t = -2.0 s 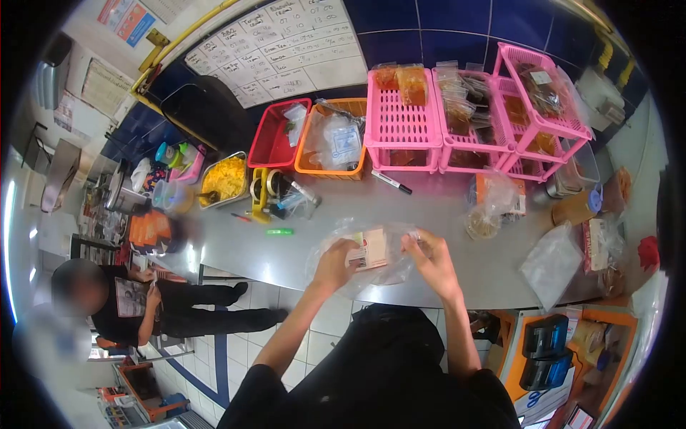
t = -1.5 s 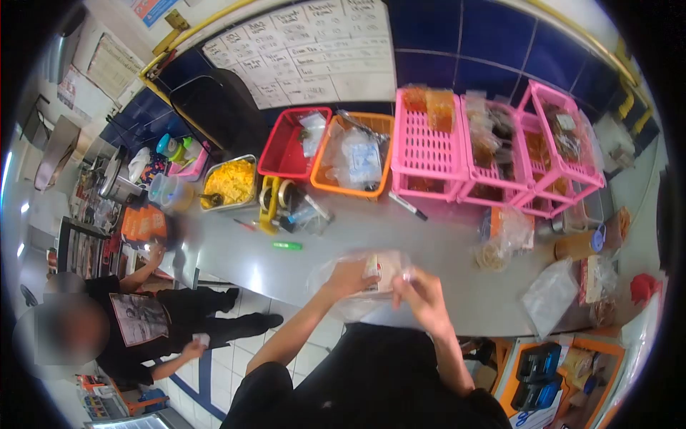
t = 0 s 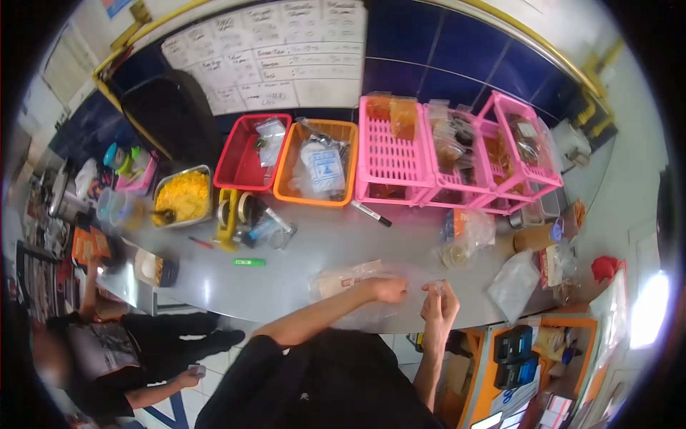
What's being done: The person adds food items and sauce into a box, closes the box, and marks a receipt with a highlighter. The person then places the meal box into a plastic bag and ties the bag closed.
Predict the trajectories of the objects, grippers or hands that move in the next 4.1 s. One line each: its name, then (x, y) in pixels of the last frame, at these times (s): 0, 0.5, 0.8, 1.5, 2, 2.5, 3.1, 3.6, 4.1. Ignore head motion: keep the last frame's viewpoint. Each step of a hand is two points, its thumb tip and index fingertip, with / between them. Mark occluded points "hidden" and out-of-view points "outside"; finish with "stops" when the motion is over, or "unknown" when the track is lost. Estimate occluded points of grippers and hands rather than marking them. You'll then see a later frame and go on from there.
paper meal box: (347, 280) (347, 280) (347, 280) (347, 280) (359, 282) (357, 283) (364, 286) (341, 283) (304, 287)
clear plastic bag: (367, 290) (375, 295) (366, 290) (365, 291) (358, 295) (359, 292) (343, 292) (345, 278) (332, 285)
left hand: (403, 294)/(399, 289) (335, 316)/(326, 304) (363, 281)/(363, 272) (357, 273)/(355, 268) (350, 288)/(345, 270) (348, 294)/(346, 282) (348, 297)/(356, 285) (339, 297)/(337, 270) (354, 307)/(350, 286)
right hand: (432, 283)/(423, 290) (428, 279)/(423, 287) (420, 280)/(415, 287) (411, 287)/(408, 290) (406, 293)/(403, 295) (374, 312)/(382, 263) (332, 306)/(334, 277) (341, 289)/(348, 275) (328, 298)/(336, 281)

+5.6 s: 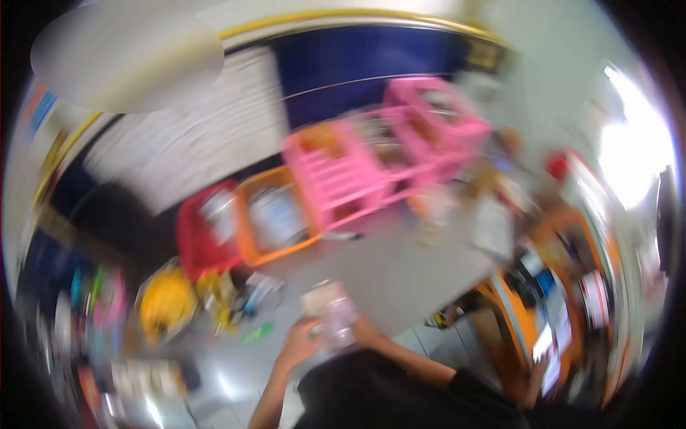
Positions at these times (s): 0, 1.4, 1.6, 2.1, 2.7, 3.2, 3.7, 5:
clear plastic bag: (334, 316) (320, 330) (322, 335) (316, 342) (315, 319) stops
left hand: (317, 333)/(320, 318) (297, 327)/(295, 326) (314, 343)/(316, 340) (323, 352)/(320, 343) (316, 332)/(315, 336) (316, 336)/(315, 335) stops
right hand: (338, 323)/(333, 316) (324, 349)/(323, 331) (318, 350)/(320, 334) (325, 356)/(327, 344) (324, 337)/(325, 337) (323, 333)/(323, 332) stops

